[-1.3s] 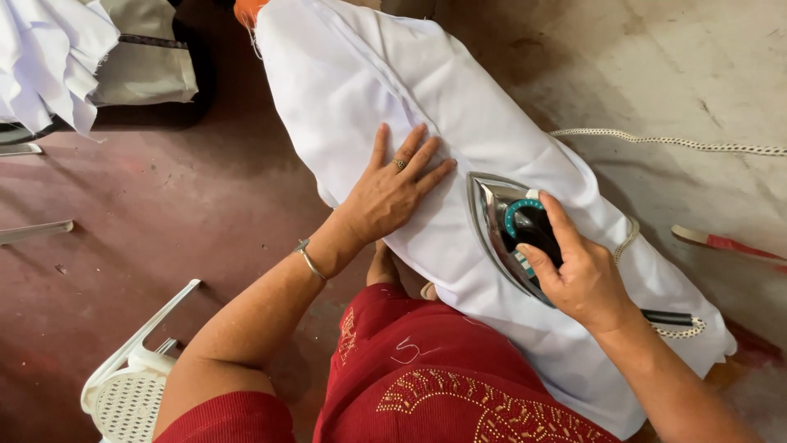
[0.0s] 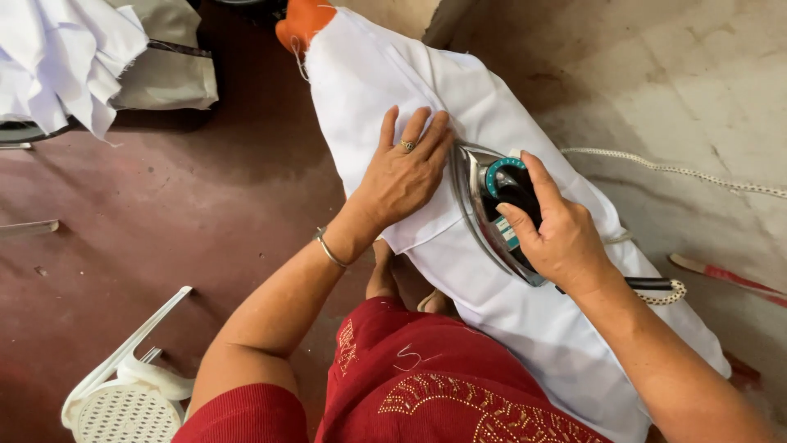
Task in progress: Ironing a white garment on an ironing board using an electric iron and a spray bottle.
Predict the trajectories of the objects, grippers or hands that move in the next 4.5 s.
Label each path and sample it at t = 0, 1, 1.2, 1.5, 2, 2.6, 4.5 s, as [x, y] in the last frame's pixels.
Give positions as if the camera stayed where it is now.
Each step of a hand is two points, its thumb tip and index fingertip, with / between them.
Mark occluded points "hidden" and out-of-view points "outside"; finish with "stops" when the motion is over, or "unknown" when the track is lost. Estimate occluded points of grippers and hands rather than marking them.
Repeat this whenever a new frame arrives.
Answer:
black and chrome electric iron with teal dial: [508, 214] [480, 185] [470, 160] [451, 141] [468, 160] [440, 131] [423, 103]
left hand: [440, 159]/[451, 132] [401, 137]/[393, 90] [406, 131]/[400, 86] [393, 83]/[401, 68] [394, 108]/[399, 69] [375, 59]/[362, 43] [366, 49]/outside
right hand: [503, 203]/[524, 151] [474, 172]/[496, 117] [459, 141]/[482, 86] [437, 111]/[459, 54] [461, 140]/[479, 71] [434, 110]/[438, 48] [404, 92]/outside

